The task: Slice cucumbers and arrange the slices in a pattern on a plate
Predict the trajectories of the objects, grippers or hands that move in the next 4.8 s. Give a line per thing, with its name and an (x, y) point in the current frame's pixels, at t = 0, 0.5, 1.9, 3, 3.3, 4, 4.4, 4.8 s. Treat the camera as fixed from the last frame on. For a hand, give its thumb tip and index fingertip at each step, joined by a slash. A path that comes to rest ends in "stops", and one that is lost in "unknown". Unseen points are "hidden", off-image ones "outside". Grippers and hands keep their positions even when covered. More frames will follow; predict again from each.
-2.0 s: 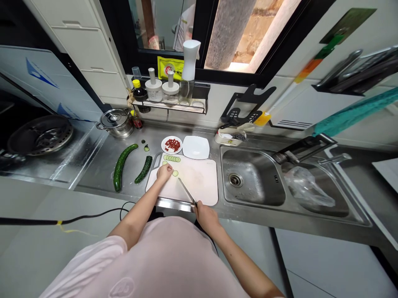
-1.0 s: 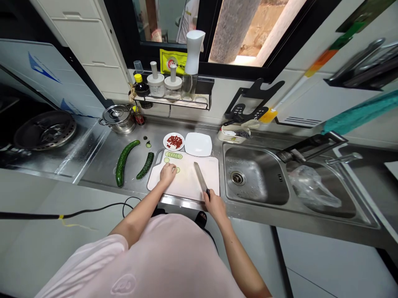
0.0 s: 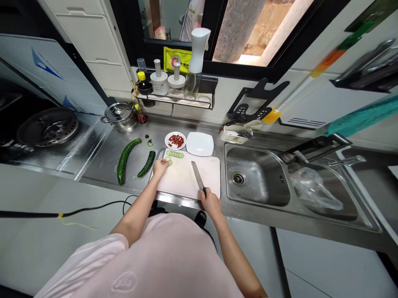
kitchen knife with black handle: (199, 179) (199, 178) (199, 179) (198, 179) (195, 180) (190, 183) stops
round cucumber slice: (182, 156) (182, 156) (182, 155) (180, 168) stops
left hand: (168, 163)/(167, 163) (165, 162)/(165, 161) (181, 156)/(183, 153) (178, 168)/(178, 167) (176, 166)/(176, 165) stops

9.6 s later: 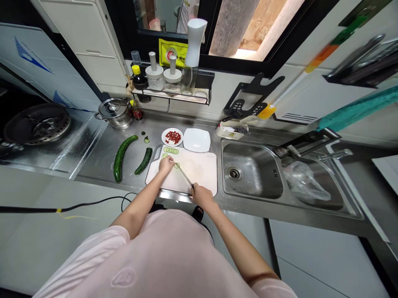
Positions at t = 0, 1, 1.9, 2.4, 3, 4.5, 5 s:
kitchen knife with black handle: (186, 176) (188, 179) (193, 183) (194, 175) stops
round cucumber slice: (177, 166) (177, 166) (177, 166) (177, 165) (177, 165) (165, 160) hidden
left hand: (174, 163)/(173, 161) (173, 163)/(173, 161) (173, 164)/(173, 162) (175, 166)/(175, 161) (175, 165)/(175, 164) (162, 159)/(164, 158) (175, 153)/(176, 148)
right hand: (192, 189)/(194, 188) (195, 192)/(196, 192) (199, 195)/(201, 197) (196, 187)/(198, 190) stops

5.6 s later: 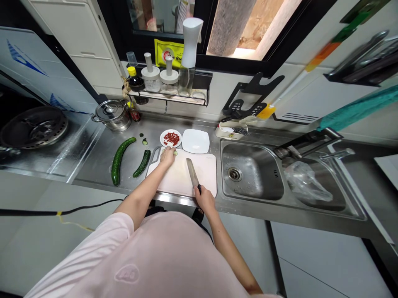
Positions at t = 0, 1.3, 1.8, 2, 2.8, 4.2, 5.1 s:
kitchen knife with black handle: (194, 176) (192, 176) (188, 181) (187, 181) (185, 180) (187, 182) (186, 179)
round cucumber slice: (175, 152) (177, 166) stops
left hand: (174, 154)/(176, 151) (173, 166)/(176, 165) stops

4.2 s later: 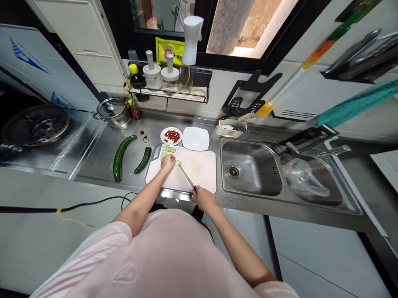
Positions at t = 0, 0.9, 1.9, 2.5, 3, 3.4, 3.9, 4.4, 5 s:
kitchen knife with black handle: (188, 178) (187, 175) (187, 176) (187, 175) (187, 175) (188, 178) (190, 181) (195, 174) (196, 173)

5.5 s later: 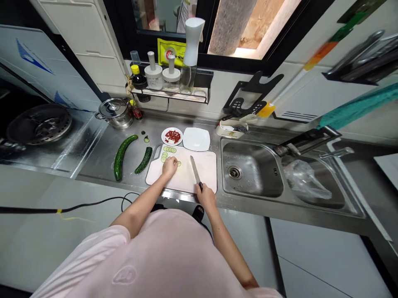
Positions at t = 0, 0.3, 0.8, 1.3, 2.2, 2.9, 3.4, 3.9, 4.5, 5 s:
round cucumber slice: (179, 163) (176, 163) (166, 162) (164, 162) (163, 161) hidden hidden (162, 161) stops
round cucumber slice: (174, 150) (174, 150) (174, 150) (174, 150) (174, 150) (174, 150) (174, 151) (180, 162) stops
left hand: (176, 163)/(177, 162) (175, 163)/(175, 163) (164, 162)/(164, 161) (160, 163)/(161, 161) (163, 160)/(162, 157) (173, 153)/(174, 148) (172, 152)/(173, 150) (178, 162)/(178, 160) stops

